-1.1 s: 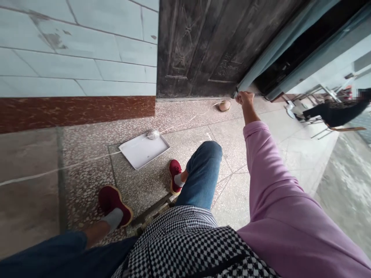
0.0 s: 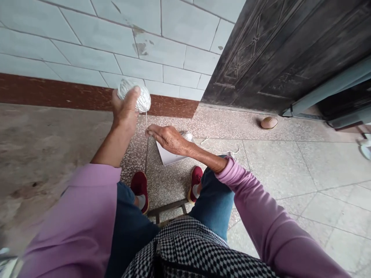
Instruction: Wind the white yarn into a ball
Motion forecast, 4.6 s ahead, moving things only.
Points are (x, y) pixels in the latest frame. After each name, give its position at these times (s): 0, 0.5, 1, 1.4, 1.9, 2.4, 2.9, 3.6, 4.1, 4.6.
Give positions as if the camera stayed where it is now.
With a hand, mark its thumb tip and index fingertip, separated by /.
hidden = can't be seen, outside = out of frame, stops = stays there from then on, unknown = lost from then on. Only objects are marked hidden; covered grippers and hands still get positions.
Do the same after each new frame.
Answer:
large white yarn ball: (134, 95) (167, 128) (161, 118) (150, 111) (171, 131) (167, 121) (161, 118) (164, 123) (142, 107) (164, 133)
left hand: (140, 86)/(128, 86) (174, 125)/(171, 123) (167, 120)/(165, 110) (162, 111)/(147, 100) (175, 133)/(176, 121) (165, 121)/(174, 117) (158, 109)/(167, 109) (170, 123)/(166, 118) (147, 102)/(143, 101) (169, 131)/(165, 131)
right hand: (140, 136)/(149, 139) (173, 105)/(182, 115) (156, 114)/(171, 122) (155, 132)/(166, 138) (167, 108)/(179, 119) (164, 98)/(179, 112) (166, 105)/(169, 113) (168, 106)/(166, 113) (151, 139)/(158, 143) (170, 108)/(181, 117)

